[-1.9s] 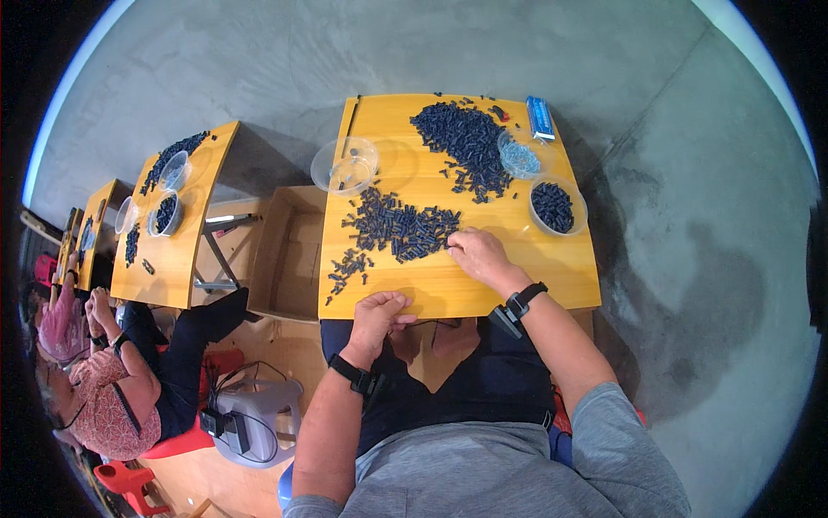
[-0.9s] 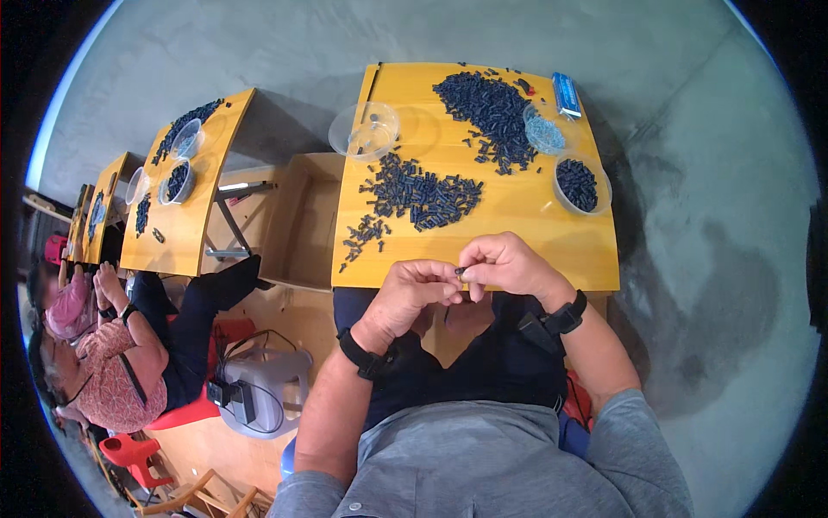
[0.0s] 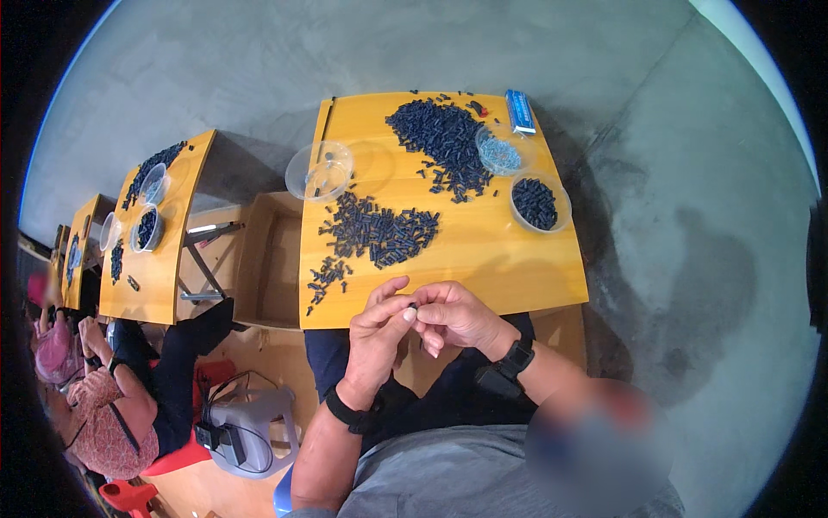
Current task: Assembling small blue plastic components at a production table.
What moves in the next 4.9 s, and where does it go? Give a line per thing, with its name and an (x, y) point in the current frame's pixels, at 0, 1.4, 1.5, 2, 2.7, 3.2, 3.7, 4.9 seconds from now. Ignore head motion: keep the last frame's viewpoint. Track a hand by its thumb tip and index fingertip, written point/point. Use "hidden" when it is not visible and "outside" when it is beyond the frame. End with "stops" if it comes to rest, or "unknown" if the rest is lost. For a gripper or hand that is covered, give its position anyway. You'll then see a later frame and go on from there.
dark blue plastic sleeve: (413, 306) (400, 310) (399, 310) (403, 311) (406, 317) (406, 324) hidden (409, 325)
left hand: (412, 314)/(417, 299) (400, 318)/(403, 312) (400, 317)/(403, 312) (403, 318)/(406, 312) (403, 324)/(407, 315) (405, 331)/(410, 323) stops
right hand: (424, 307)/(416, 312) (469, 204)/(469, 200) (469, 203)/(469, 201) (466, 230)/(468, 233) (430, 286)/(423, 285) (415, 316)/(410, 323) (415, 324)/(413, 325) (435, 266)/(433, 263)

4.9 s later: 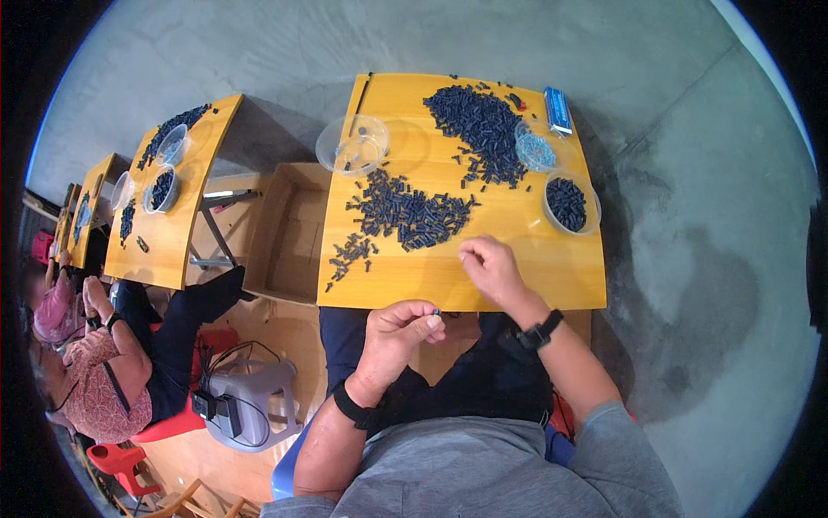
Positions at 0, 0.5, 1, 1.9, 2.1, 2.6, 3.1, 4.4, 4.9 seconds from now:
dark blue plastic pin: hidden hidden hidden (458, 249) (444, 284) (437, 311) (440, 315) stops
right hand: (465, 255)/(463, 251) (468, 226)/(464, 221) (452, 242)/(452, 233) (464, 242)/(461, 250) (454, 272)/(449, 283) (447, 295)/(440, 309) (449, 303)/(443, 316) (449, 304)/(444, 315) (446, 309)/(440, 318)

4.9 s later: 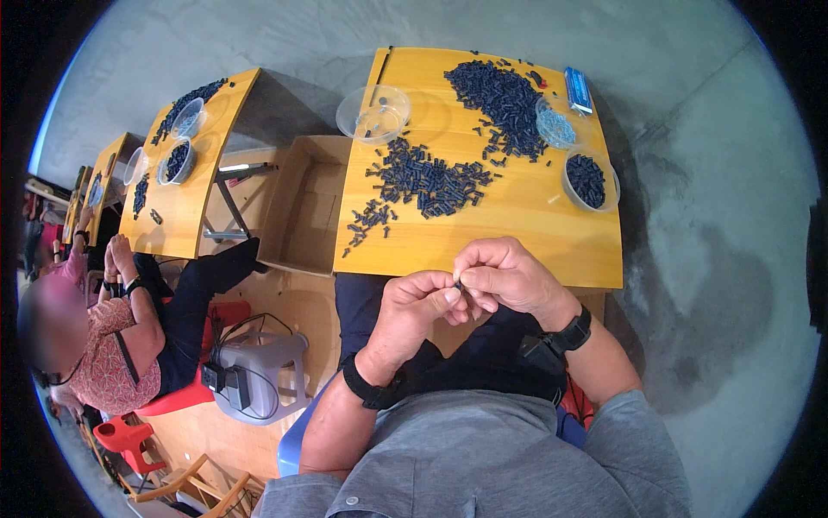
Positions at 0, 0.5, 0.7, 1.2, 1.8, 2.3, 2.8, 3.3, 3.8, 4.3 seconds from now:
dark blue plastic sleeve: (459, 285) (466, 281) (472, 280) (478, 293) (480, 304) (471, 295) (463, 287) hidden hidden hidden
left hand: (455, 292)/(463, 290) (465, 288)/(477, 284) (467, 292)/(473, 286) (476, 306)/(481, 292) (476, 311)/(489, 296) (470, 306)/(481, 293) (461, 295)/(468, 294) (446, 279)/(447, 265) (414, 237)/(416, 244) (414, 237)/(415, 243)
right hand: (466, 272)/(459, 282) (475, 268)/(466, 275) (483, 264)/(472, 274) (485, 252)/(476, 315) (487, 275)/(469, 318) (460, 278)/(443, 309) (466, 264)/(466, 306) (527, 227)/(514, 257) (577, 172)/(584, 178) (486, 199)/(486, 189)

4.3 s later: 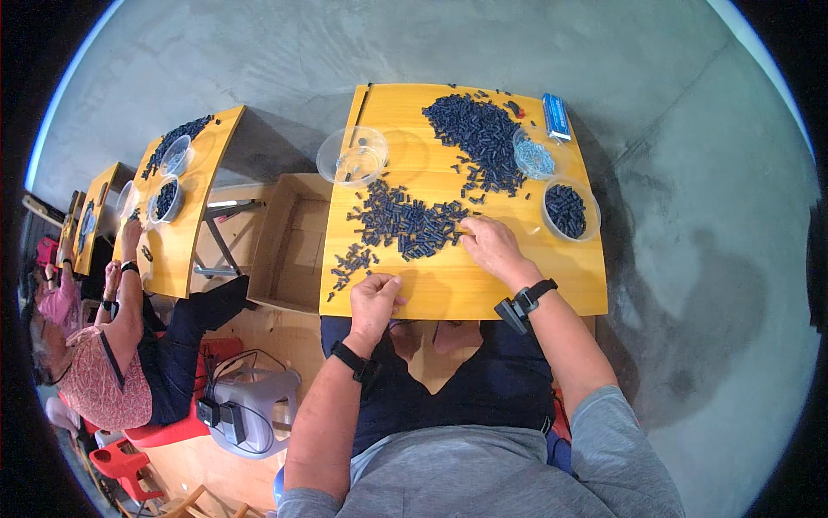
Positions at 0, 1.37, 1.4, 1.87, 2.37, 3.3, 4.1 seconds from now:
dark blue plastic sleeve: hidden (427, 284) (427, 283) (411, 288) (418, 292) (435, 302) (438, 314)
left hand: (398, 278)/(399, 284) (429, 291)/(435, 284) (427, 290)/(434, 284) (410, 292)/(415, 292) (415, 291)/(419, 293) (434, 309)/(437, 301) (438, 321)/(441, 313)
right hand: (467, 237)/(467, 227) (437, 293)/(432, 293) (438, 293)/(433, 293) (506, 204)/(508, 206) (504, 192)/(507, 195) (461, 277)/(450, 272) (455, 308)/(446, 309)

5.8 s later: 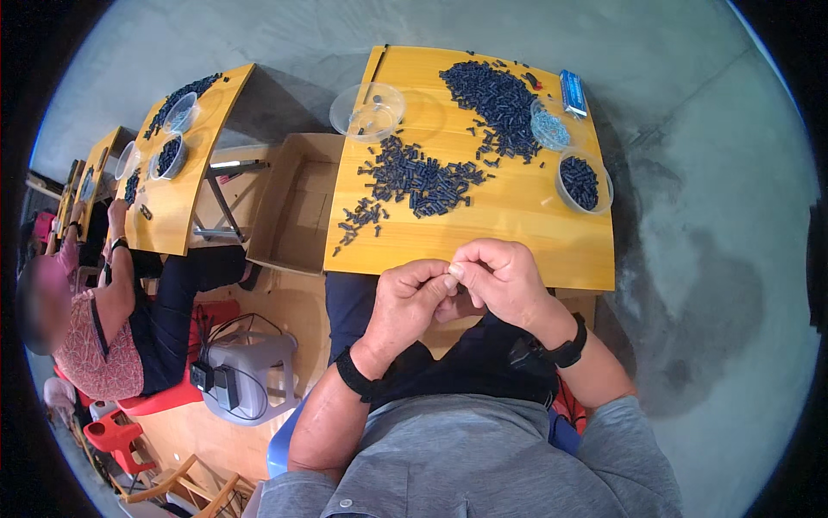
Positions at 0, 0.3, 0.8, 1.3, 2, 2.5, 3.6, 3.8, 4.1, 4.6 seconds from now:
dark blue plastic sleeve: hidden (454, 266) (454, 272) (455, 284) (451, 291) (448, 287) (442, 282) (438, 276) (438, 263) (448, 276)
dark blue plastic pin: hidden hidden hidden hidden hidden hidden hidden (469, 185) (468, 222) (461, 265)
left hand: (452, 277)/(458, 279) (449, 271)/(457, 273) (453, 279)/(460, 276) (451, 290)/(457, 287) (450, 297)/(455, 296) (445, 293)/(449, 294) (441, 288)/(445, 289) (435, 282)/(440, 280) (436, 270)/(440, 265) (445, 285)/(453, 282)
right hand: (456, 267)/(455, 274) (468, 275)/(462, 268) (469, 276)/(464, 273) (480, 239)/(476, 238) (466, 201)/(468, 201) (463, 202)/(465, 200) (462, 195)/(467, 195) (471, 184)/(473, 187) (479, 216)/(472, 218) (472, 262)/(464, 261)

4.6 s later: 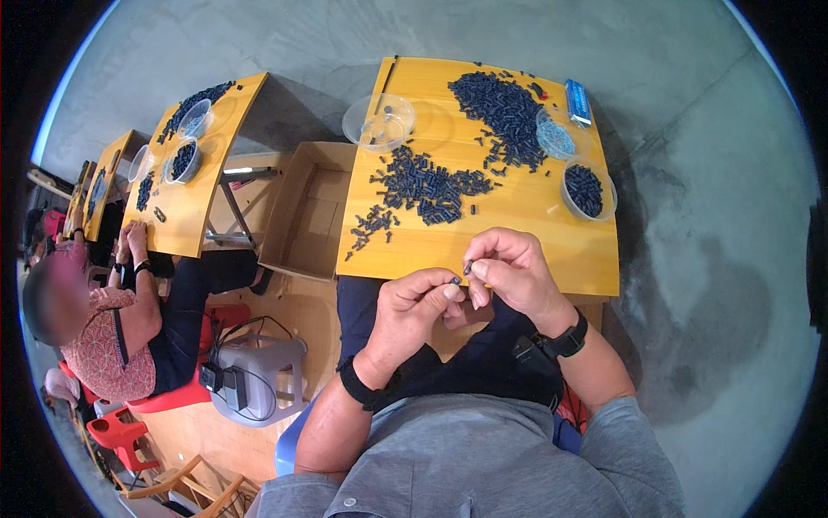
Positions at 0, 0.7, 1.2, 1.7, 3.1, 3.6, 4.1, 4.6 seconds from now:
dark blue plastic pin: (467, 268) (462, 281) (459, 280) hidden (457, 275) (458, 279) (454, 279) (452, 283)
right hand: (478, 266)/(471, 264) (474, 282)/(464, 280) (470, 281)/(461, 282) (464, 281)/(458, 285) (469, 257)/(462, 272) (463, 265)/(459, 278) stops

